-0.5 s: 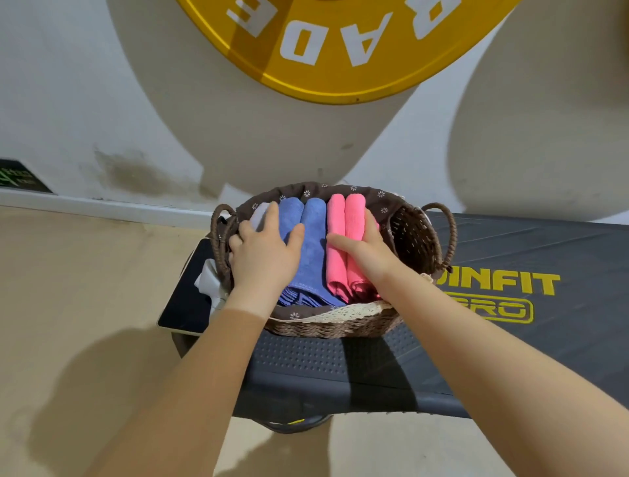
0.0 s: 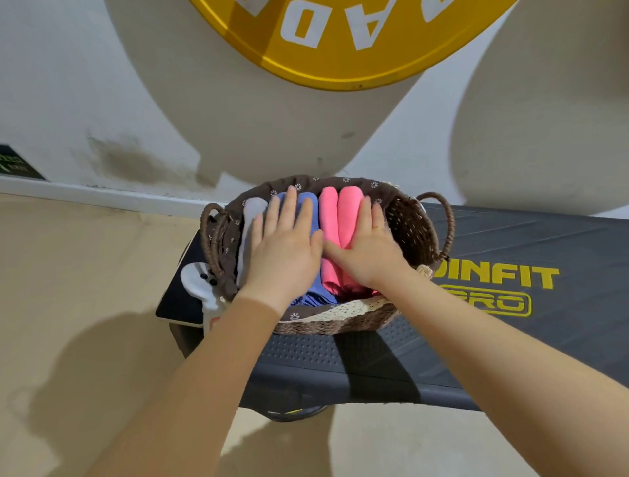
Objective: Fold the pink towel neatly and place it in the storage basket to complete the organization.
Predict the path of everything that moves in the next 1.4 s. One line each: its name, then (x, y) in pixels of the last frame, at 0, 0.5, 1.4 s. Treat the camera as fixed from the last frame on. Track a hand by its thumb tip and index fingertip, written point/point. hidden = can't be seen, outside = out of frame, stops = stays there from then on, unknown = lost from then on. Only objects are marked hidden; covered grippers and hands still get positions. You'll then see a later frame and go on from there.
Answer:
left hand: (317, 223)/(305, 186) (262, 242)/(258, 222) (318, 230)/(304, 193)
right hand: (317, 239)/(360, 195) (367, 234)/(369, 203) (322, 246)/(363, 211)

